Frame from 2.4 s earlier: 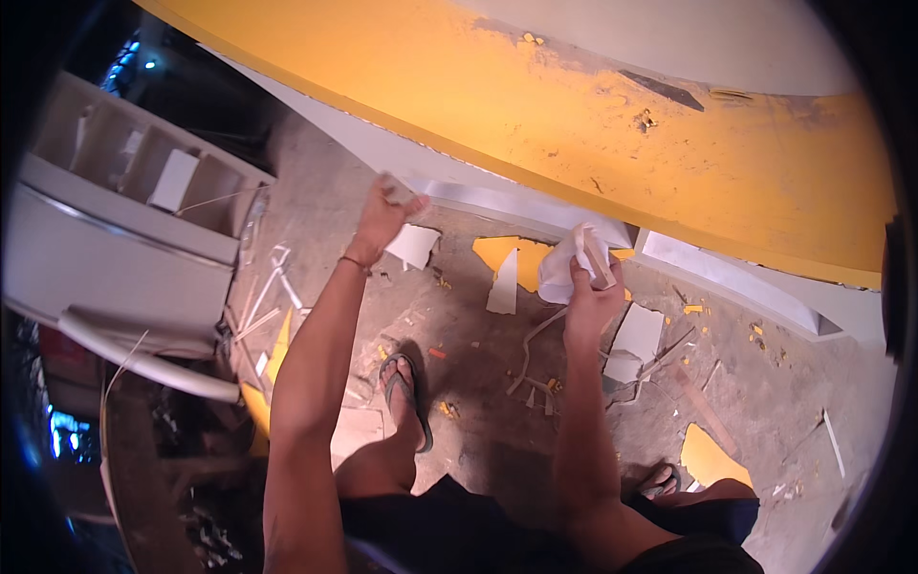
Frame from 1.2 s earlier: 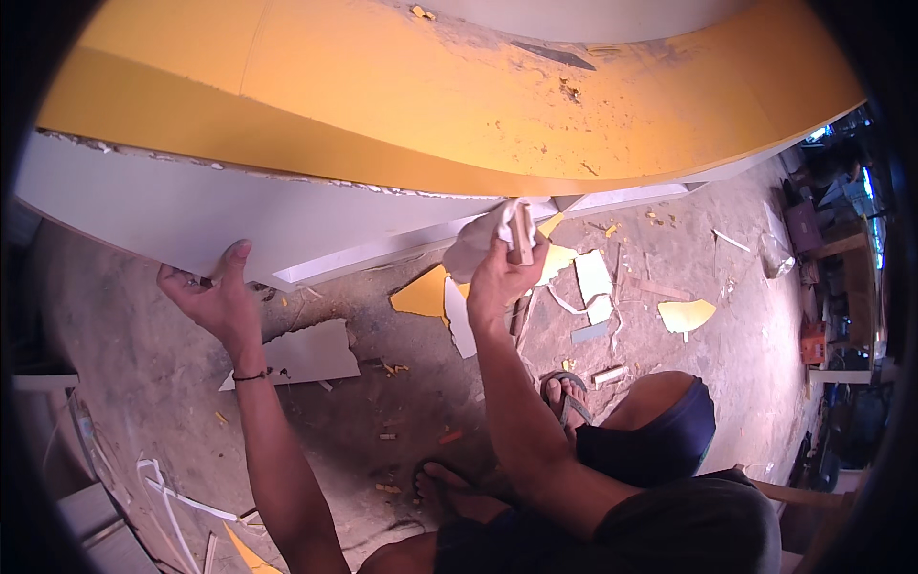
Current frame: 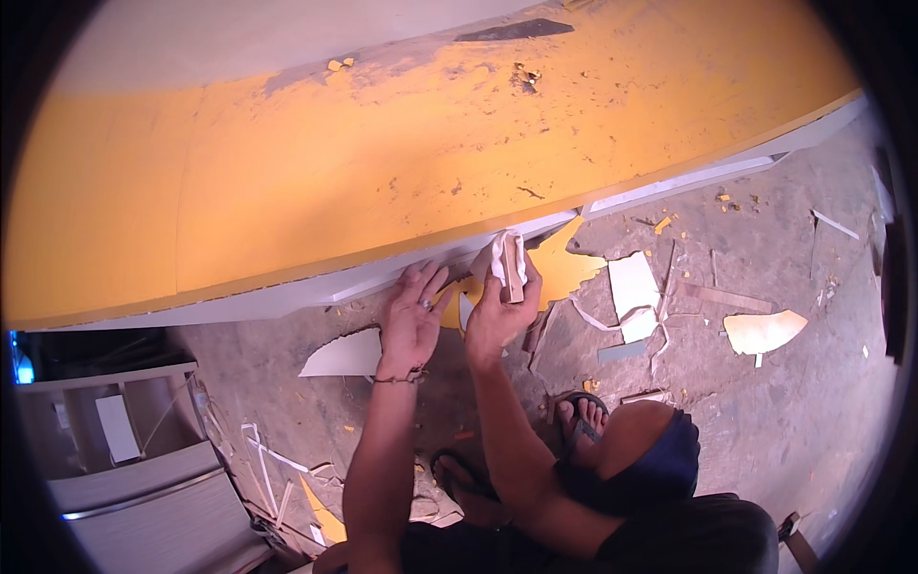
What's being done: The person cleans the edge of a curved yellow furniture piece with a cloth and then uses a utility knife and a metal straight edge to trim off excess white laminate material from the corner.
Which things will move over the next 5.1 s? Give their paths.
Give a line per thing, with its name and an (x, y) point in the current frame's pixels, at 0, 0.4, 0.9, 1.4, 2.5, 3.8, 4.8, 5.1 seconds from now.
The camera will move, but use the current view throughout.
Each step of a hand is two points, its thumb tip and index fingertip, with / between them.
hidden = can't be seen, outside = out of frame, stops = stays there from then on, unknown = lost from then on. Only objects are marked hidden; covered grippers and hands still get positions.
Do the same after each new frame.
white cloth wrapped around a wooden block: (506, 265) (550, 273) (495, 270) (427, 278) (433, 270) (235, 303) (114, 330) (77, 336)
left hand: (417, 277)/(418, 264) (475, 247)/(475, 236) (438, 256)/(442, 243) (243, 324)/(216, 294) (111, 291)/(98, 269) (164, 295)/(129, 224) (132, 278)/(142, 250) (127, 308)/(121, 249)
right hand: (495, 270)/(517, 249) (535, 276)/(557, 263) (485, 281)/(505, 255) (413, 281)/(435, 274) (417, 273)/(440, 267) (241, 307)/(230, 312) (131, 336)/(126, 337) (93, 336)/(91, 339)

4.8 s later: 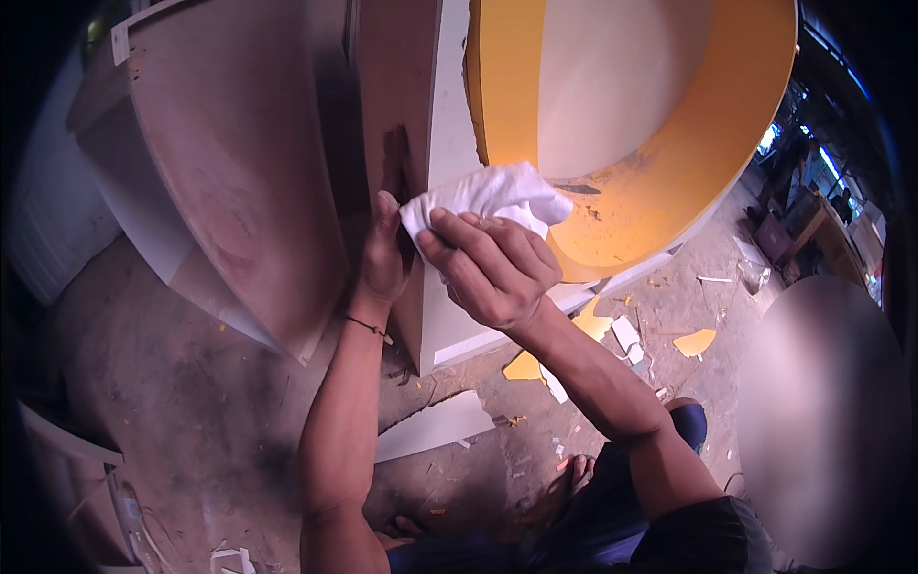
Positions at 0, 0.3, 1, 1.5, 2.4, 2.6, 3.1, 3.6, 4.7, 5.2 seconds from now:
white cloth wrapped around a wooden block: (485, 201) (473, 135) (455, 46) outside (491, 66) (492, 24) (463, 105) (485, 165) (440, 353) (456, 355)
left hand: (382, 195)/(434, 180) (427, 207)/(420, 154) (468, 228)/(411, 134) (467, 222)/(411, 134) (451, 161)/(449, 100) (447, 161)/(446, 100) (411, 167)/(439, 130) (405, 177)/(437, 148) (460, 218)/(415, 102) (461, 219)/(430, 132)
right hand: (449, 235)/(433, 233) (424, 170)/(420, 168) (409, 80)/(396, 69) outside (483, 67)/(517, 35) (480, 18)/outside (459, 129)/(478, 85) (470, 194)/(489, 150) (444, 349)/(443, 338) (446, 359)/(456, 340)

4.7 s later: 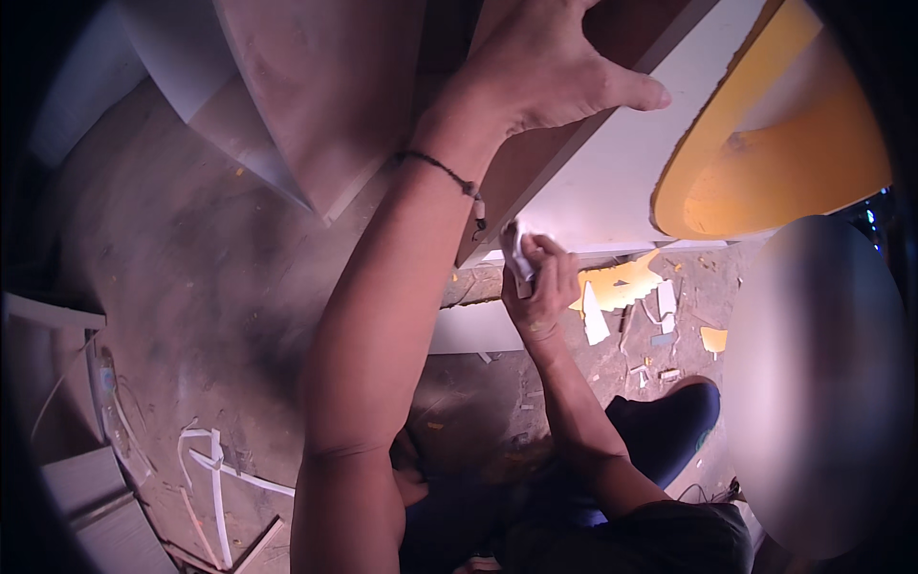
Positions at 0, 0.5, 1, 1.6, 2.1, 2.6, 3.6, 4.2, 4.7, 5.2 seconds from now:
white cloth wrapped around a wooden block: (518, 255) (530, 261) (608, 259) (590, 244) (624, 255) (593, 231) (615, 162) (619, 240) (576, 369) (746, 562)
left hand: (665, 112)/outside (659, 112)/outside (574, 147)/(556, 67) (551, 142)/(535, 65) (514, 118)/(483, 34) (513, 127)/(488, 39) (604, 39)/outside (580, 102)/(558, 23) (397, 257)/(377, 199) (763, 573)/(762, 513)
right hand: (522, 251)/(529, 239) (514, 262)/(537, 245) (602, 252)/(617, 256) (580, 245)/(602, 239) (626, 246)/(637, 250) (585, 234)/(614, 230) (607, 183)/(639, 153) (615, 236)/(634, 234) (585, 355)/(584, 354) (761, 550)/(751, 548)

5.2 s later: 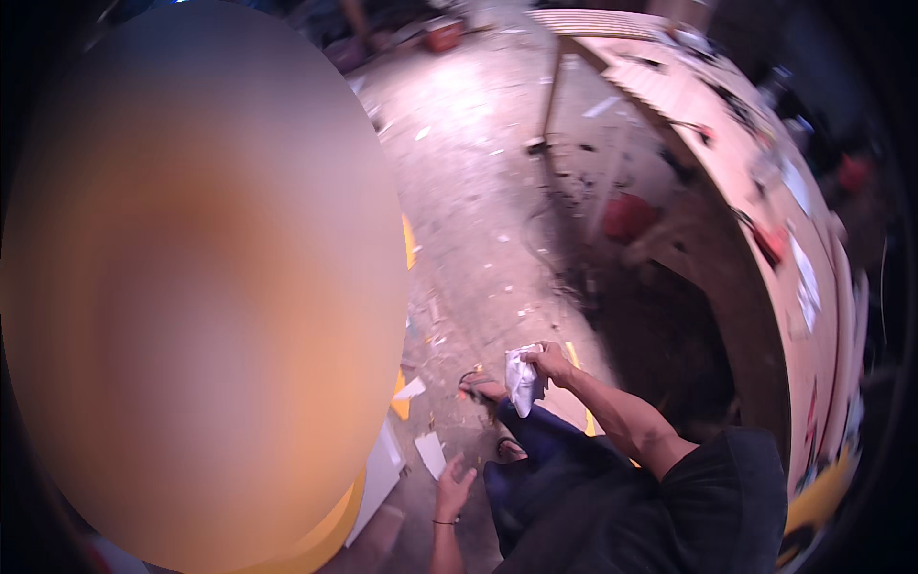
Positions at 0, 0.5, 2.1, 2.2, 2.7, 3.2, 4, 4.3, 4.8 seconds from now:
white cloth wrapped around a wooden block: (524, 376) (677, 422) hidden hidden hidden hidden hidden hidden hidden
flat dark metal blade with red grip: hidden (824, 450) (837, 275) (815, 245) (677, 551) outside (370, 566) (371, 535) (371, 503)
right hand: (521, 360)/(522, 358) (703, 414)/(696, 406) (787, 309)/(792, 296) (764, 302)/(765, 285) (665, 463)/(629, 433) (503, 494)/(497, 485) (434, 521)/(417, 513) (396, 523)/(377, 526) (380, 506)/(369, 503)

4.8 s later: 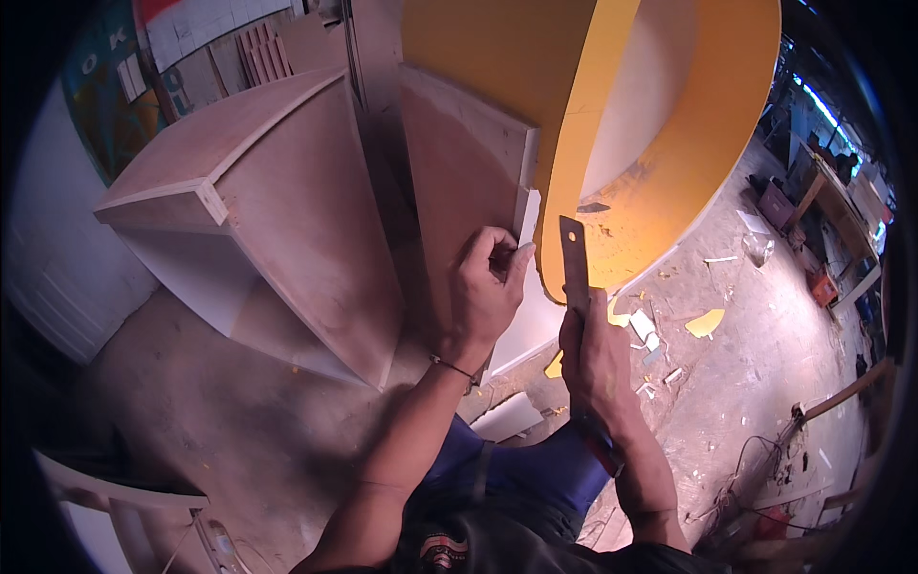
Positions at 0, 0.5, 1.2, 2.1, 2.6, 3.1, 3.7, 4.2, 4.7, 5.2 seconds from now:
flat dark metal blade with red grip: (578, 294) (554, 289) (530, 277) (522, 283) (537, 280) (524, 270) (522, 275) (513, 286) (509, 303) (507, 311)
left hand: (529, 246)/(511, 250) (508, 204)/(467, 144) (541, 199)/(477, 108) (510, 221)/(492, 92) (516, 212)/(500, 94) (506, 199)/(495, 90) (501, 218)/(485, 87) (503, 239)/(488, 96) (496, 257)/(473, 133) (500, 281)/(466, 161)
right hand: (567, 318)/(580, 290) (549, 294)/(553, 285) (520, 273)/(526, 263) (516, 292)/(528, 284) (537, 297)/(547, 291) (521, 277)/(533, 270) (521, 290)/(530, 282) (515, 303)/(522, 296) (509, 320)/(518, 314) (510, 328)/(517, 323)

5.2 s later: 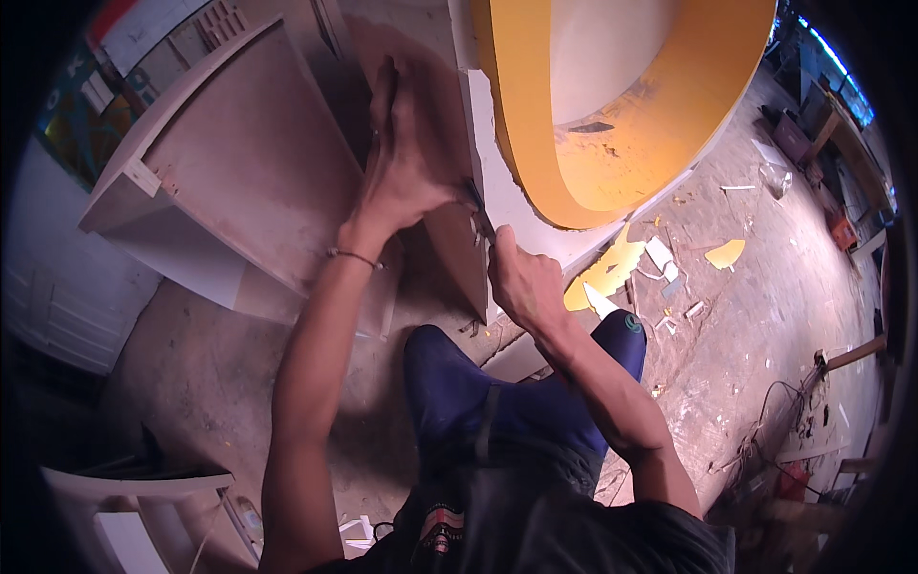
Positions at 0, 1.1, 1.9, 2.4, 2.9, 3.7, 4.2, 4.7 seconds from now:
flat dark metal blade with red grip: (491, 237) (486, 248) (492, 263) (499, 278) (494, 286) (488, 287) (492, 293) (493, 299)
left hand: (479, 202)/(410, 66) (454, 236)/(466, 208) (468, 279)/(476, 233) (474, 296)/(481, 250) (473, 299)/(479, 261) (472, 298)/(475, 267) (475, 303)/(475, 275) (479, 308)/(479, 280)
right hand: (501, 258)/(508, 251) (498, 271)/(503, 259) (499, 280)/(505, 274) (501, 296)/(506, 290) (499, 302)/(504, 297) (494, 305)/(499, 300) (494, 310)/(500, 306) (496, 314)/(501, 310)

